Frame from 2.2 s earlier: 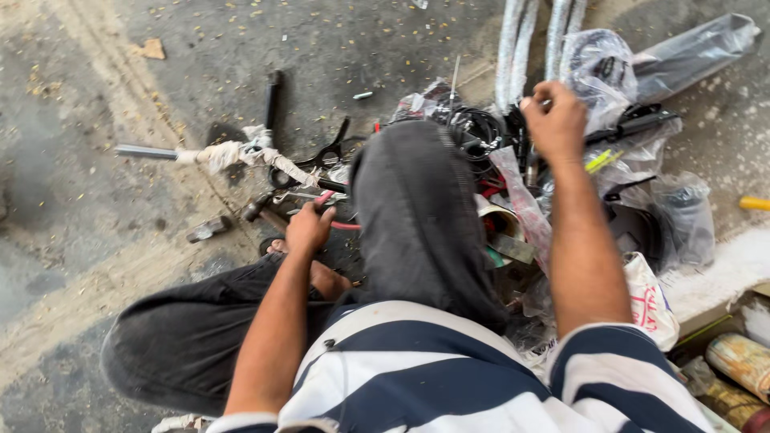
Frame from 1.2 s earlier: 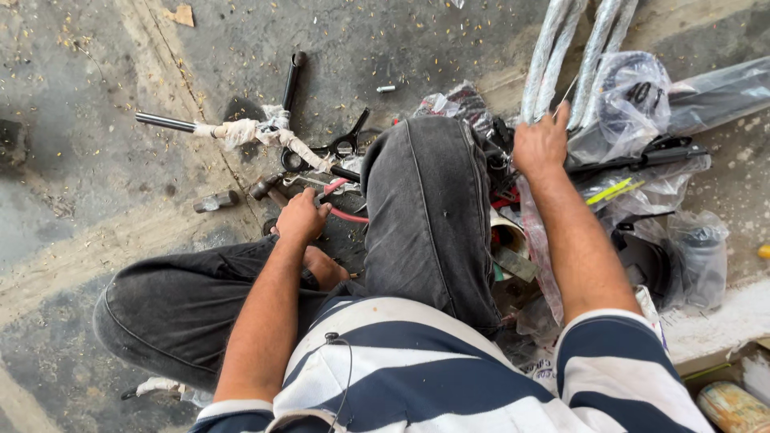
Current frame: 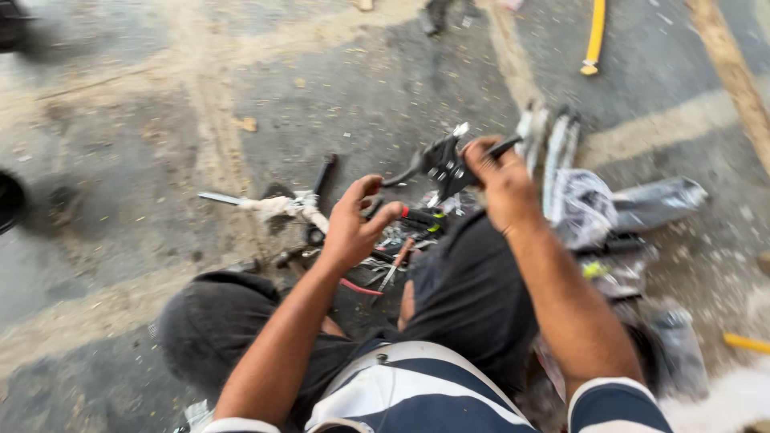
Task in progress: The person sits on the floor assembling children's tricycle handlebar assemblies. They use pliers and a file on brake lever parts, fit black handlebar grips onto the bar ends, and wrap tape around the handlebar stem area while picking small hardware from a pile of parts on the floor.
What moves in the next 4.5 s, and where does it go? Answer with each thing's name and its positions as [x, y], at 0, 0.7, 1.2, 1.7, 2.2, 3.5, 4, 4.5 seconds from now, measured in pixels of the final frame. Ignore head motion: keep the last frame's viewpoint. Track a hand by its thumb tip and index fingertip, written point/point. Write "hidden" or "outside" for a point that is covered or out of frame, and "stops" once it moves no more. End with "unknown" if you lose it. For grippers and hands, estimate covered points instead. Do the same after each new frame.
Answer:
black brake lever: [463, 171] [391, 216] [368, 230] [372, 242] [364, 213] [292, 217] [270, 228] [272, 233]
black brake lever: [431, 162] [381, 179] [377, 181] [441, 153] [427, 237] [433, 239] stops
left hand: [394, 210]/[380, 181] [369, 220]/[358, 228] [363, 224]/[361, 230] [361, 232]/[364, 240] [357, 214]/[368, 210] [317, 220]/[314, 202] [279, 200]/[301, 189] [278, 203]/[304, 192]
right hand: [473, 148]/[468, 153] [395, 179]/[403, 168] [383, 179]/[394, 183] [439, 158]/[457, 143] [395, 223]/[396, 211] [353, 291]/[359, 281] [357, 307]/[366, 292] [375, 309]/[374, 294]

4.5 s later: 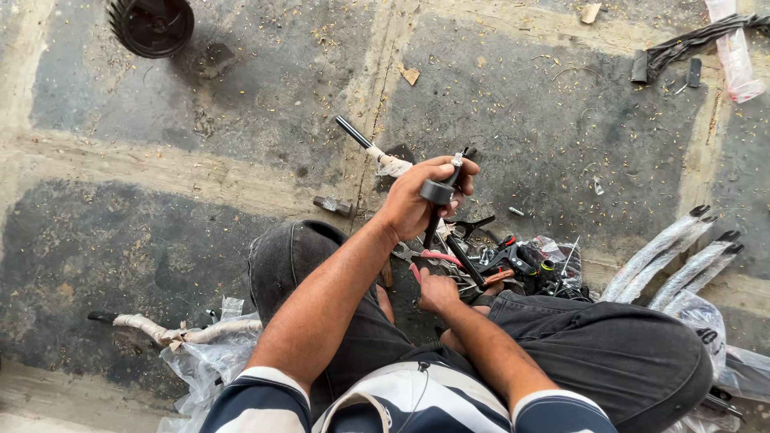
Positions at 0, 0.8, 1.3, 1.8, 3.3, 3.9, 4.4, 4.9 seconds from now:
red-handled pliers: [419, 260] [591, 248] [569, 272] [511, 262] [563, 224] [537, 215] [530, 242] [521, 262]
black brake lever: [439, 192] [453, 239] [453, 239] [451, 246] [424, 286] [419, 279] stops
black brake lever: [505, 259] [505, 259] [505, 259] [505, 259] [505, 259] [505, 259] [468, 226] [467, 232]
left hand: [446, 167]/[470, 169] [475, 218]/[493, 237] [477, 222]/[490, 243] [475, 233]/[484, 255] [437, 282]/[432, 272] [478, 233]/[472, 219] [487, 242]/[490, 224] [493, 236]/[500, 226]
right hand: [421, 289]/[426, 276] [556, 340]/[560, 321] [531, 316]/[524, 305] [506, 290]/[506, 273] [550, 260]/[561, 254] [514, 249]/[532, 245] [518, 276]/[519, 262] [514, 297]/[515, 269]

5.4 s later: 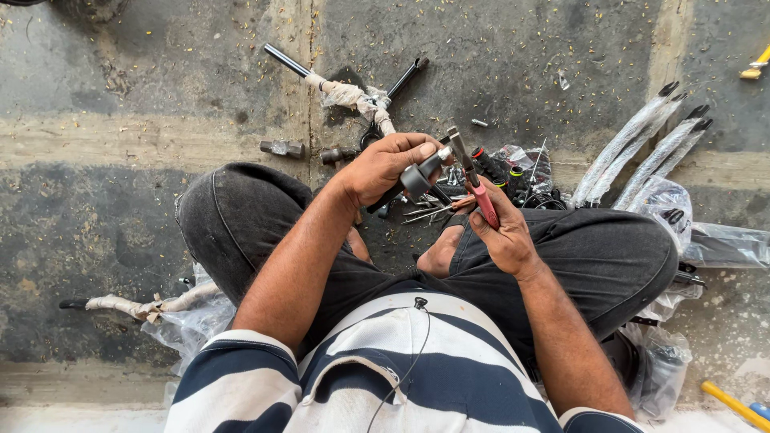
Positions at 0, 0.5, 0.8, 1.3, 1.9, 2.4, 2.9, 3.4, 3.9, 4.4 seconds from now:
red-handled pliers: [472, 178] [472, 196] [475, 201] [476, 181] [475, 181] [463, 183] [479, 161] [466, 167] stops
black brake lever: [417, 180] [400, 189] [403, 190] [442, 173] [433, 150] [430, 140] [428, 144] [404, 129] [406, 94] [409, 101]
left hand: [432, 144]/[448, 157] [436, 165]/[450, 185] [436, 169]/[445, 191] [446, 164]/[444, 152] [440, 159]/[431, 129] [436, 160]/[442, 114] [438, 155]/[418, 99] [405, 128]/[384, 114] [393, 103]/[383, 106] [423, 118]/[411, 114]
right hand: [470, 216]/[469, 181] [474, 230]/[470, 195] [475, 231]/[477, 208] [473, 215]/[470, 200] [473, 219]/[472, 203] [460, 220]/[460, 219] [473, 199]/[475, 195] [473, 182]/[478, 170] [447, 206]/[449, 198] [445, 210]/[448, 202]

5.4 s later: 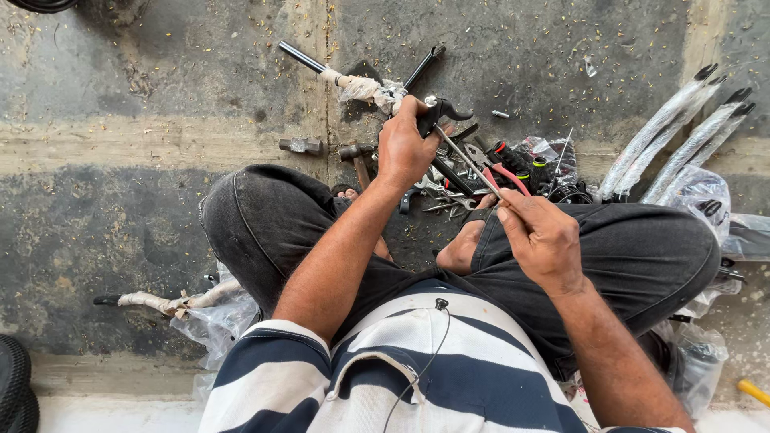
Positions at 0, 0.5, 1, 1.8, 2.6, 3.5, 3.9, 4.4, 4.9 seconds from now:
orange-handled screwdriver: [491, 186] [483, 193] [485, 186] [504, 145] [518, 125] [548, 144] [485, 218] [479, 234] [485, 225]
black brake lever: [407, 201] [407, 201] [407, 201] [407, 201] [423, 192] [478, 174] [421, 140] [429, 147] [437, 146]
black brake lever: [433, 114] [438, 123] [437, 127] [445, 182] [441, 218] stops
left hand: [451, 127]/[423, 114] [453, 132]/[427, 117] [448, 140]/[426, 123] [455, 192]/[444, 183] [418, 177]/[416, 176] [479, 206]/[469, 171] [438, 154]/[420, 142] [442, 160]/[419, 149] [440, 162]/[427, 147]
right hand: [502, 209]/[504, 188] [499, 217]/[494, 198] [502, 213]/[494, 194] [514, 168]/[522, 154] [517, 163]/[524, 148] [496, 168]/[513, 164] [501, 229]/[506, 204] [497, 245]/[494, 224] [506, 239]/[496, 226]

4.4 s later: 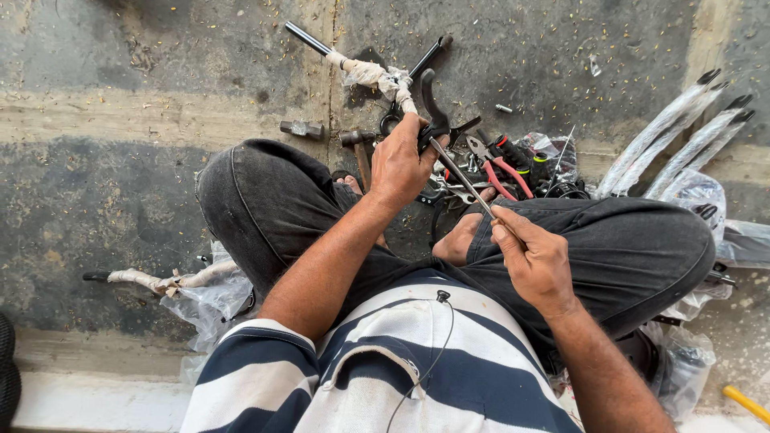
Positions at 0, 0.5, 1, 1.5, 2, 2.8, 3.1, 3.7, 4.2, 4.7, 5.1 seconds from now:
orange-handled screwdriver: [484, 204] [486, 202] [485, 202] [487, 201] [490, 196] [541, 131] [535, 130] [539, 138] [523, 154] [500, 168] [505, 171]
black brake lever: [433, 124] [447, 121] [447, 116] [448, 119] [450, 126] [447, 159] hidden hidden hidden [423, 157] [423, 157]
black brake lever: [439, 210] [439, 210] [439, 210] [439, 210] [439, 210] hidden hidden [430, 148] [442, 73] [445, 72] [452, 83]
left hand: [445, 140]/[423, 129] [444, 143]/[431, 126] [444, 141]/[431, 113] [442, 144]/[430, 116] [434, 147]/[430, 113] [422, 172]/[421, 163] [448, 185]/[450, 176] [445, 154]/[435, 136] [426, 98]/[433, 87] [428, 96]/[425, 88] [435, 103]/[434, 94]
right hand: [498, 228]/[496, 207] [507, 224]/[497, 211] [504, 224]/[496, 209] [499, 221]/[503, 206] [502, 217]/[506, 201] [544, 152]/[547, 148] [533, 139]/[531, 140] [536, 143]/[538, 138] [532, 182]/[531, 168] [526, 200]/[523, 181] [534, 205]/[528, 187]

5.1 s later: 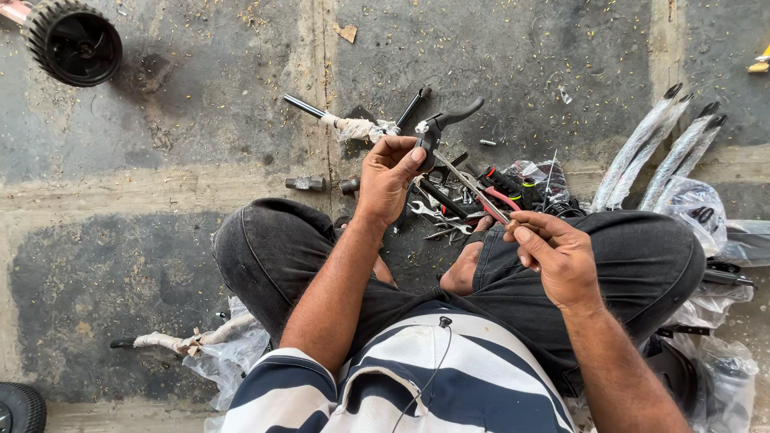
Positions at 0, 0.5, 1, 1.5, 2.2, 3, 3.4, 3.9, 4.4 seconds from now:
orange-handled screwdriver: [487, 204] [495, 215] [487, 211] [414, 225] [414, 225] [414, 225] [414, 225] hidden hidden
black brake lever: [431, 132] [436, 149] [412, 145] [451, 172] [568, 139] [658, 103] [629, 54] [587, 89] [581, 162]
wrapped handlebar with stem: [381, 130] [381, 130] [381, 130] [381, 130] [385, 112] [480, 81] [486, 90] [494, 103] [491, 122]
left hand: [417, 152]/[415, 144] [425, 163]/[423, 153] [406, 151]/[401, 146] [438, 178]/[441, 174] [461, 157]/[457, 156] [547, 94]/[523, 91] [540, 123]/[532, 110] [546, 150]/[551, 132] [560, 168]/[551, 153]
right hand: [522, 232]/[515, 217] [522, 238]/[518, 225] [501, 242]/[506, 224] [465, 190]/[449, 188] [552, 125]/[537, 140] [634, 86]/[607, 113] [598, 38]/[582, 67] [532, 111]/[575, 115] [538, 175]/[579, 157]

